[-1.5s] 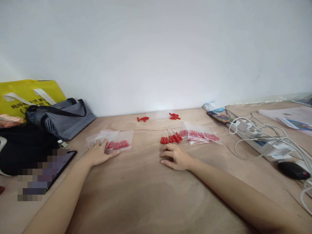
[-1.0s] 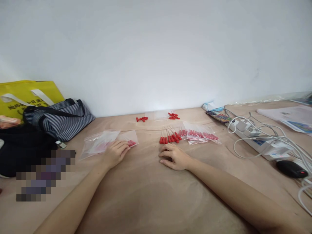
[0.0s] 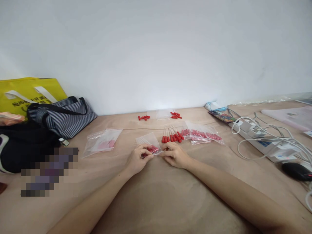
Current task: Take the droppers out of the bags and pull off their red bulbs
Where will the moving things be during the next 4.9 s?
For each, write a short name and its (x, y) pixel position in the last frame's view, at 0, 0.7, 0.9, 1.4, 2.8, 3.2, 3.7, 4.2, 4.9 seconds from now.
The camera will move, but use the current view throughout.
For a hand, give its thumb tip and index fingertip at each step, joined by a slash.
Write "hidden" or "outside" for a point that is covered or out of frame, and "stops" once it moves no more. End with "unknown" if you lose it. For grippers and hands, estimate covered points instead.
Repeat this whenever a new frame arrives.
clear zip bag: (148, 144) (147, 143) (147, 143) (147, 143) (150, 157) stops
bunch of red-bulb droppers: hidden hidden hidden hidden hidden hidden hidden (158, 157) (166, 154)
left hand: (152, 155)/(153, 158) (153, 153)/(154, 157) (155, 152)/(157, 154) (152, 153)/(153, 157) (151, 167)/(153, 156) (151, 167)/(152, 155) (150, 165)/(151, 156) (149, 163)/(151, 158) (149, 161)/(151, 158)
right hand: (164, 156)/(158, 157) (159, 153)/(157, 154) (158, 153)/(156, 154) (156, 155)/(156, 157) (163, 158)/(157, 150) (162, 158)/(157, 153) (158, 161)/(158, 155) (161, 163)/(162, 158) (166, 162)/(163, 158)

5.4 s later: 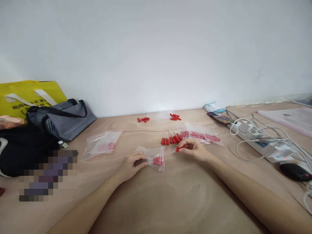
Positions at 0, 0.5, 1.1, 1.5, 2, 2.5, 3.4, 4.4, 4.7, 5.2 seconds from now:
bunch of red-bulb droppers: (178, 149) (175, 136) (166, 139) (163, 140) (160, 140) stops
bunch of red-bulb droppers: (157, 161) (157, 161) (157, 161) (157, 161) (157, 160) (162, 159) (175, 151) (168, 135) (166, 137) (164, 142)
left hand: (147, 163)/(148, 161) (147, 163)/(148, 161) (147, 163)/(148, 160) (147, 163)/(149, 161) (148, 163)/(150, 160) (149, 163)/(150, 159) (149, 165)/(151, 157) (150, 175)/(155, 157) (150, 176)/(156, 160) (150, 175)/(156, 160)
right hand: (180, 151)/(180, 149) (174, 136)/(171, 135) (168, 140)/(166, 139) (169, 143)/(169, 141) (164, 163)/(161, 159) (162, 163)/(165, 161) (174, 158)/(176, 148) (167, 136)/(164, 136) (166, 138)/(165, 137) (167, 137)/(166, 137)

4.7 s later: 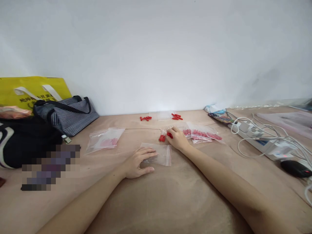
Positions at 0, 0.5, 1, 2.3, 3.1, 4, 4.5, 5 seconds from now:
clear zip bag: (156, 155) (156, 155) (157, 155) hidden (102, 137) (102, 136) (102, 135) (102, 139)
clear zip bag: (110, 139) (110, 139) (110, 139) (110, 139) (110, 139) (110, 139) (111, 137) (128, 154)
right hand: (168, 135)/(167, 135) (170, 134)/(169, 134) (173, 160)/(169, 151) (174, 179)/(166, 165) stops

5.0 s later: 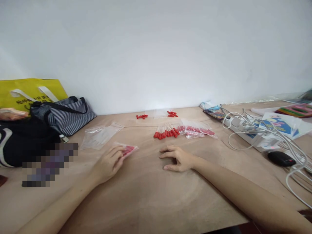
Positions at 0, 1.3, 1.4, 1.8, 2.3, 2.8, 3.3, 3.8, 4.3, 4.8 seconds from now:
clear zip bag: (122, 151) (141, 151) (140, 151) (141, 150) (141, 151) (141, 150) (146, 156) (152, 162) (153, 159) (153, 157)
left hand: (123, 157)/(127, 156) (150, 159)/(152, 160) (150, 158)/(152, 161) (151, 160)/(152, 163) (151, 158)/(151, 163) (149, 156)/(149, 161) (144, 152)/(147, 152) (149, 164)/(151, 155) (149, 161)/(152, 153) (149, 161)/(153, 152)
right hand: (166, 171)/(159, 159) (155, 162)/(156, 157) (155, 160)/(156, 158) (158, 161)/(153, 161) (154, 159)/(153, 160) (154, 158)/(151, 161) (153, 168)/(153, 170) (165, 156)/(164, 156) (165, 156)/(165, 154) (162, 162)/(162, 154)

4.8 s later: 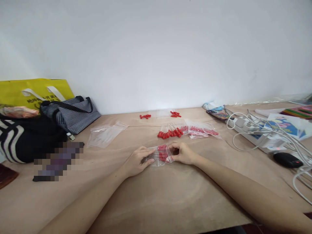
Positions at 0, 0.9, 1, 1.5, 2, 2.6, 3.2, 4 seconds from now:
bunch of red-bulb droppers: (162, 157) (164, 156) (165, 156) (171, 148) (181, 141) (184, 131) (158, 141) hidden
left hand: (153, 159)/(157, 151) (153, 160)/(158, 151) (152, 160)/(158, 151) (152, 160)/(157, 151) (152, 161)/(157, 153) (153, 151)/(156, 150) (157, 139)/(158, 140) unknown
right hand: (166, 161)/(166, 153) (168, 166)/(169, 156) (168, 165)/(169, 156) (174, 155)/(172, 147) (176, 144)/(178, 141) (180, 132)/(182, 131) (159, 151)/(154, 149) (177, 148)/(172, 143)

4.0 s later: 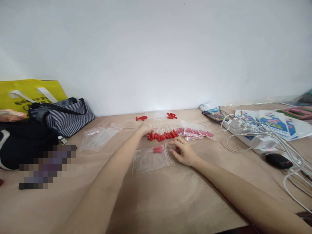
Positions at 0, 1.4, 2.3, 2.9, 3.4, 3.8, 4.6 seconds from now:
clear zip bag: (151, 159) (151, 159) (152, 160) (153, 163) (151, 163) (147, 162) (143, 162)
bunch of red-bulb droppers: (156, 150) (156, 150) (156, 154) (165, 158) (171, 152) (182, 136) (148, 139)
right hand: (172, 151)/(168, 146) (171, 153)/(168, 153) (159, 159)/(159, 154) (165, 162)/(168, 157) (170, 160)/(171, 155) (182, 138)/(184, 136) (166, 148)/(169, 145)

